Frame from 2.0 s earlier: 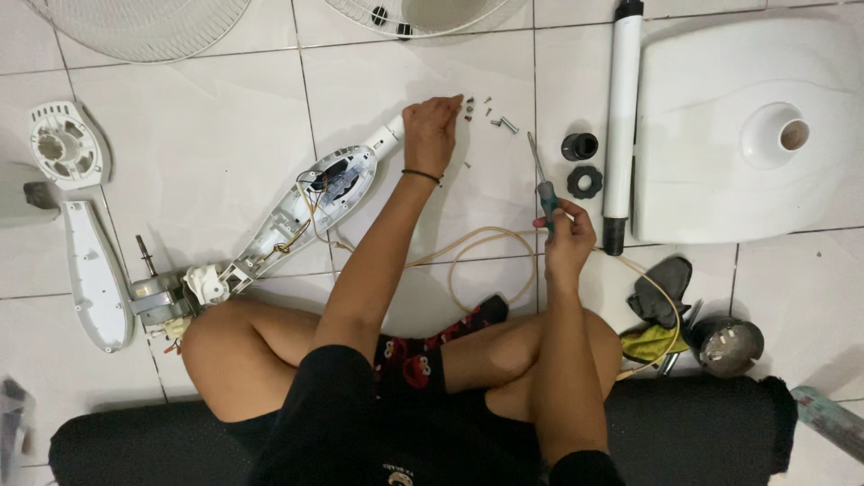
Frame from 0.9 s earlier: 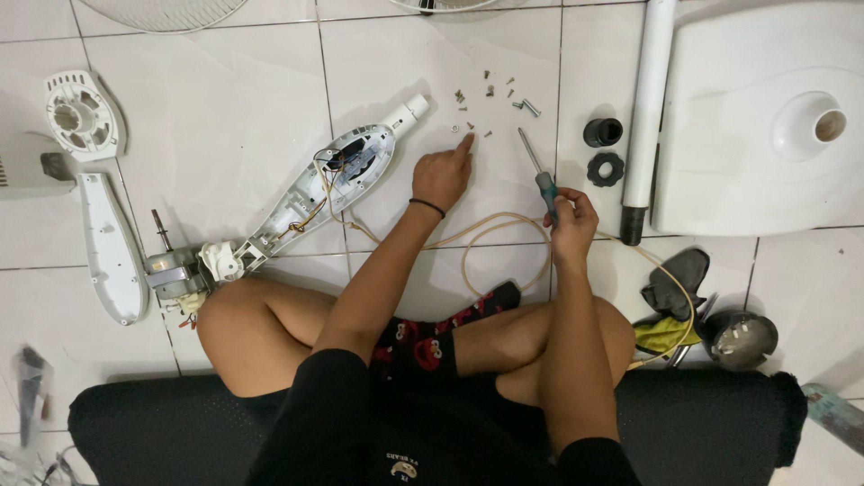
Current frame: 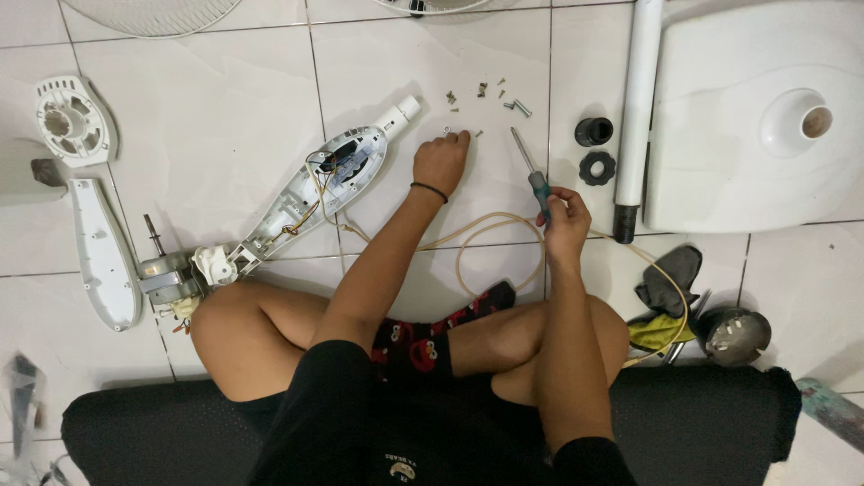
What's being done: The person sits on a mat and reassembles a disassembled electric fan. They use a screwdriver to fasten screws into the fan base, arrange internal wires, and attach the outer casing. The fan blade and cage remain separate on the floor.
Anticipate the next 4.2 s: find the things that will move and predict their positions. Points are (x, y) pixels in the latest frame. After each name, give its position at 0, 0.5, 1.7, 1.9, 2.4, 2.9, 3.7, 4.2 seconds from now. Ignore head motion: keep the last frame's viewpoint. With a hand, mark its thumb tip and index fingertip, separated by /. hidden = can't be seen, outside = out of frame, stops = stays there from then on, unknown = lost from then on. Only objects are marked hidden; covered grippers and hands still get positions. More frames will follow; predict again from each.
green-handled screwdriver: (536, 180) (502, 193) (534, 176) (536, 176) (541, 175) stops
small metal screw: (463, 134) (441, 162) (455, 142) stops
left hand: (456, 147)/(460, 137) (440, 175)/(438, 165) (459, 127)/(456, 110) (445, 142)/(443, 124) (481, 136)/(457, 90) (464, 167)/(436, 119) (479, 169)/(456, 120) (518, 157)/(510, 104)
right hand: (552, 195)/(548, 191) (525, 207)/(520, 198) (550, 194)/(548, 186) (553, 192)/(550, 185) (557, 192)/(553, 186) stops

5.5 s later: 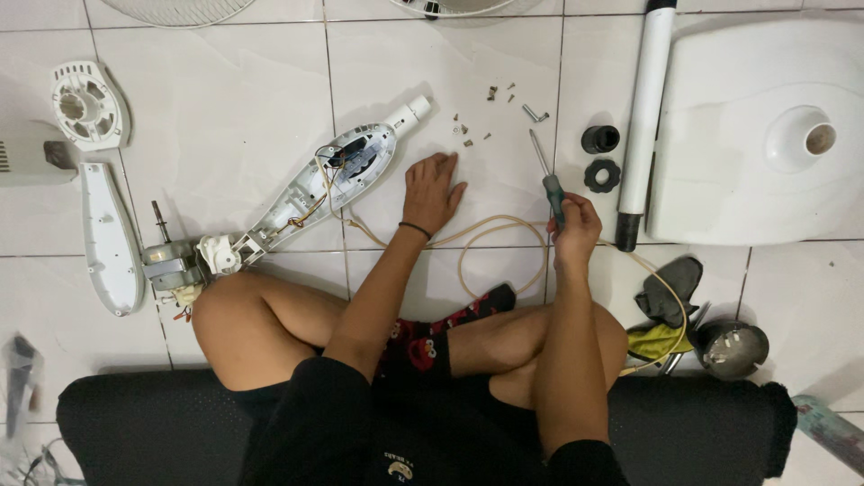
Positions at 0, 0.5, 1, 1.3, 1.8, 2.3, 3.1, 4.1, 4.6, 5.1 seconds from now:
green-handled screwdriver: (551, 182) (552, 179) (552, 180) (551, 179) (551, 178) (553, 181) (456, 324) (393, 377) (385, 373) (401, 357)
small metal screw: (468, 143) (468, 143) (468, 143) (470, 141) (468, 146) (472, 154) (404, 267) (359, 302) stops
left hand: (462, 187)/(452, 155) (467, 171)/(445, 124) (465, 173)/(459, 143) (466, 172)/(469, 142) (468, 175)/(460, 154) (475, 167)/(478, 160) (381, 267)/(379, 255) (335, 298)/(345, 288) (339, 300)/(349, 292) (339, 304)/(346, 293)
right hand: (568, 201)/(561, 196) (568, 197)/(562, 193) (567, 196)/(563, 193) (567, 197)/(560, 192) (567, 197)/(562, 194) (568, 199)/(563, 194) (475, 351)/(480, 330) (413, 403)/(419, 388) (404, 397)/(410, 383) (419, 384)/(425, 364)

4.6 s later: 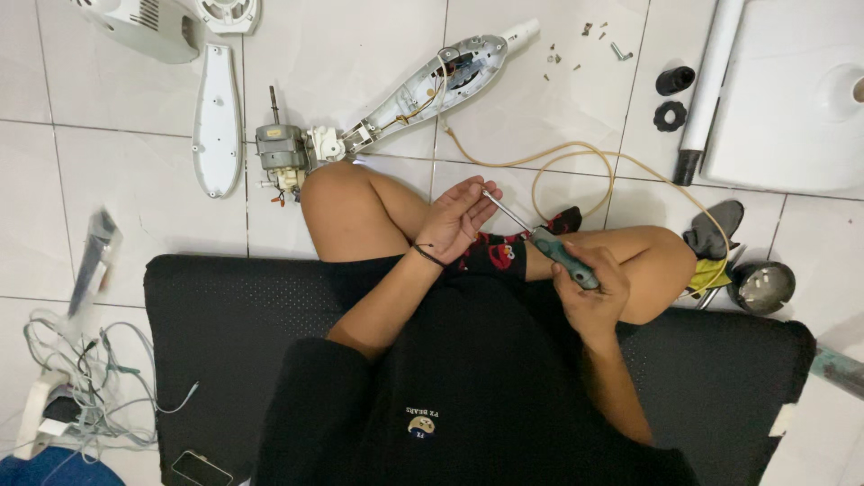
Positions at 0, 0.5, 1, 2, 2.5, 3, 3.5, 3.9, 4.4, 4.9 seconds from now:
green-handled screwdriver: (540, 239) (540, 238) (544, 205) (551, 90) (544, 78) (575, 95) (570, 149) (546, 151) (533, 139) (528, 126)
white fan neck housing with motor: (428, 89) (428, 89) (428, 89) (428, 90) (431, 85) (431, 84) (438, 100) (436, 114) (437, 111) (439, 106)
small metal screw: (485, 192) (488, 190) (489, 166) (497, 58) (497, 51) (524, 51) (516, 99) (506, 94) (503, 86) (501, 73)
left hand: (473, 190)/(482, 184) (477, 190)/(482, 182) (476, 165)/(482, 153) (475, 96)/(474, 72) (477, 94)/(476, 76) (432, 119)/(417, 46) (426, 140)/(428, 79) (425, 142)/(436, 110) (432, 147)/(427, 104) (431, 138)/(434, 112)
right hand: (557, 262)/(569, 245) (559, 260)/(564, 243) (569, 226)/(577, 213) (570, 107)/(581, 98) (560, 90)/(571, 82) (598, 115)/(608, 109) (594, 173)/(608, 165) (558, 177)/(572, 167) (538, 167)/(554, 156) (530, 153)/(545, 141)

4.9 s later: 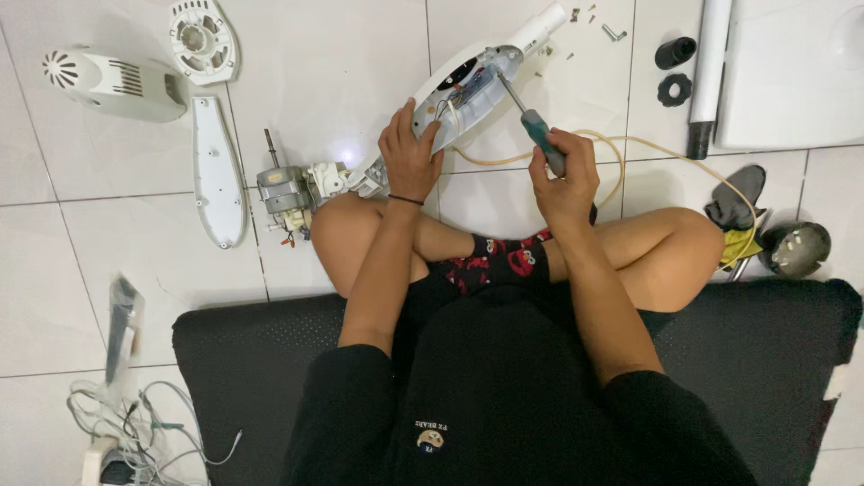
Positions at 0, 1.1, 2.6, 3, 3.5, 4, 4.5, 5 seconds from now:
green-handled screwdriver: (532, 121) (525, 107) stops
right hand: (537, 148)/(552, 135) (533, 140)/(560, 114) (533, 132)/(551, 114) (526, 136)/(549, 111) (530, 125)/(551, 108) (530, 125)/(547, 106) (536, 132)/(543, 108) (539, 137)/(548, 107)

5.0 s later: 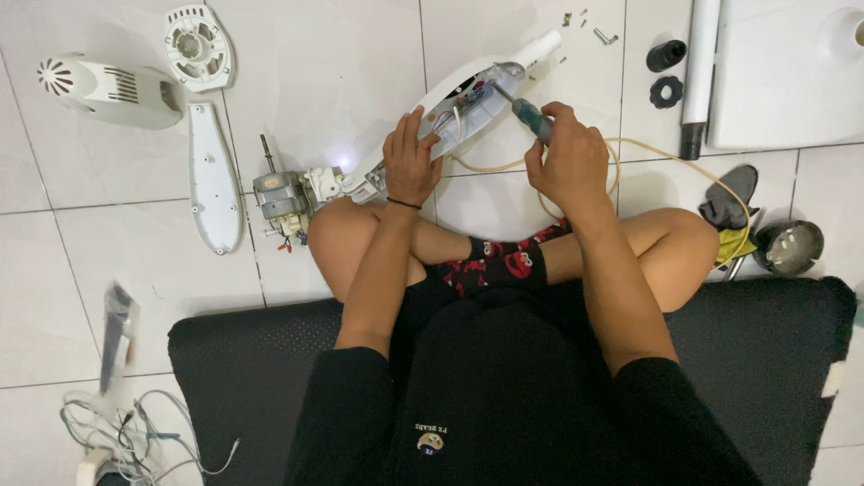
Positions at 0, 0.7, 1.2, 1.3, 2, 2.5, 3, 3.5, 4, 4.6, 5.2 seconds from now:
green-handled screwdriver: (524, 111) (525, 109) (521, 107) (522, 107) (522, 106) (522, 104) (524, 107) (609, 145) (563, 171) (547, 157) (542, 158)
white fan neck housing with motor: (437, 121) (439, 123) (435, 120) (436, 118) (437, 117) (436, 117) (437, 119) (442, 139) (449, 142) stops
left hand: (432, 154)/(434, 135) (436, 159)/(434, 136) (435, 155)/(431, 137) (435, 157)/(430, 138) (435, 155)/(429, 136) (437, 154)/(428, 134) (439, 156)/(430, 134) (440, 165)/(443, 136) (447, 148)/(434, 114) (458, 152)/(453, 123) (460, 139)/(455, 113)
right hand: (537, 141)/(547, 112) (526, 131)/(539, 106) (533, 130)/(539, 113) (531, 126)/(541, 112) (529, 125)/(555, 117) (537, 132)/(543, 111) (534, 124)/(550, 114) (624, 139)/(643, 125) (508, 162)/(502, 140) (508, 151)/(510, 142) (509, 149)/(511, 139)

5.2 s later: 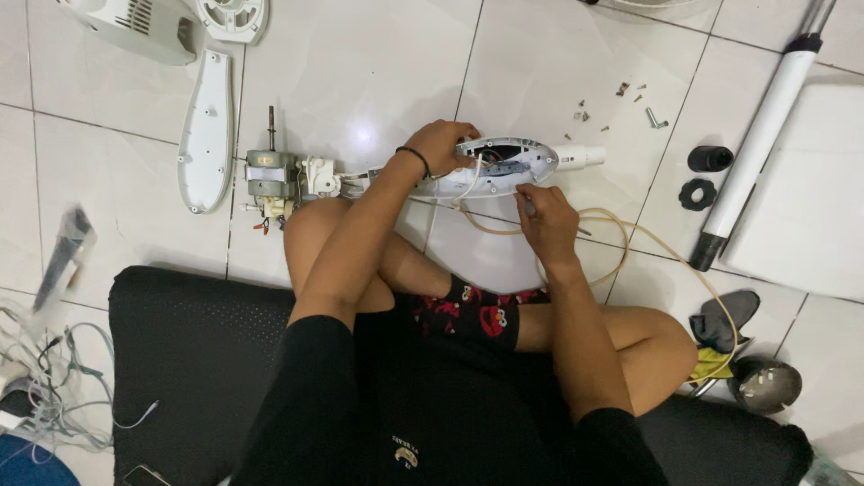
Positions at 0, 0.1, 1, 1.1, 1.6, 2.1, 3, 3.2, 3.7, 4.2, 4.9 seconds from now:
green-handled screwdriver: (547, 216) (547, 216) (548, 218) (555, 209) (574, 195) (650, 187) (626, 156) (618, 154) (623, 158) (622, 159) (632, 174)
white fan neck housing with motor: (459, 171) (459, 171) (462, 171) (462, 170) (450, 149) (449, 135) (456, 138) stops
small metal screw: (585, 116) (585, 116) (585, 116) (585, 116) (585, 116) (585, 116) (585, 116) (585, 116) (585, 116) (589, 116) (576, 134)
left hand: (471, 169)/(475, 140) (470, 172)/(472, 143) (468, 175)/(471, 142) (468, 173)/(469, 141) (457, 149)/(448, 124) (455, 139)/(435, 114) (448, 124)/(440, 83) (460, 122)/(455, 86) (481, 146)/(484, 119) (484, 152)/(486, 126) (506, 177)/(505, 153)
right hand: (517, 196)/(522, 188) (518, 195)/(521, 187) (525, 192)/(529, 183) (538, 189)/(549, 173) (561, 191)/(573, 177) (673, 195)/(689, 192) (628, 180)/(650, 175) (618, 178)/(640, 172) (631, 177)/(650, 174) (632, 177)/(649, 175) (661, 193)/(676, 190)

